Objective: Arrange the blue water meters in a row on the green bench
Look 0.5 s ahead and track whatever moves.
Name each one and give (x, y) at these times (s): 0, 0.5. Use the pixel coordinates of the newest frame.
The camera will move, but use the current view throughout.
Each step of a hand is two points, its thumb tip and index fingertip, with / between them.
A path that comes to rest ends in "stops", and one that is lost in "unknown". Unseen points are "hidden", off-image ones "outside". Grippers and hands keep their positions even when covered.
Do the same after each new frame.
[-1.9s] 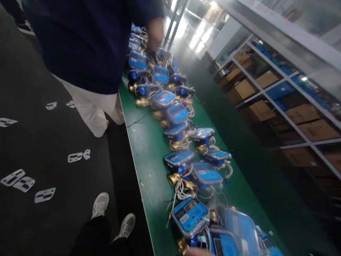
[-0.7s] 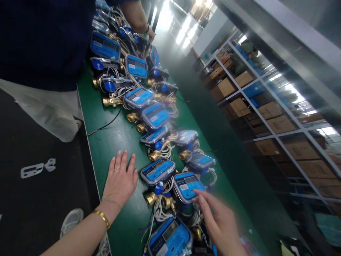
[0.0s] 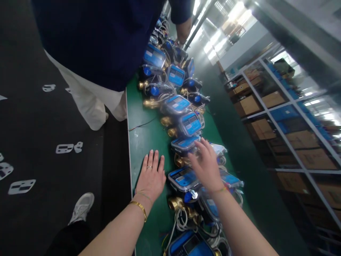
right hand: (190, 154)/(195, 142) (180, 142)/(196, 125)

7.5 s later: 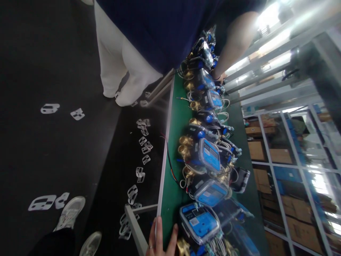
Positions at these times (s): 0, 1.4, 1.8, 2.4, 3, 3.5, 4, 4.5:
blue water meter with black casing and brass pipe: (240, 180) (240, 180) (240, 180) (240, 180) (238, 179) (238, 180) (231, 180) hidden

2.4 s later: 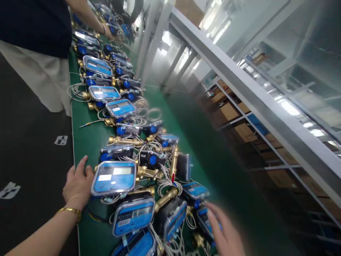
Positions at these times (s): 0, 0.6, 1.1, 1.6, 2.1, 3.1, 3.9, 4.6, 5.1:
blue water meter with clear lid: (168, 140) (168, 140) (168, 140) (168, 140) (167, 137) hidden (161, 132) stops
left hand: (89, 161)/(84, 158) (89, 162)/(83, 159) (89, 162)/(83, 159) (89, 162)/(82, 161) (89, 164)/(82, 164) (90, 174)/(85, 166) (91, 170)/(89, 166) (94, 173)/(94, 162) (96, 175)/(95, 161)

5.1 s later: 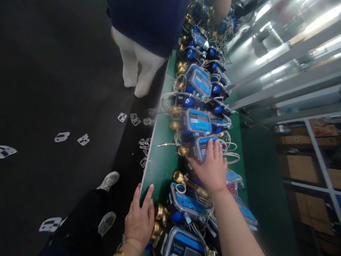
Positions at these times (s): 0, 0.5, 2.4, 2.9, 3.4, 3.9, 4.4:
right hand: (190, 156)/(211, 139) (192, 153)/(211, 138) (217, 128)/(218, 124) (217, 128)/(218, 125) (216, 128)/(217, 125) (218, 128)/(217, 126) (218, 129)/(218, 127)

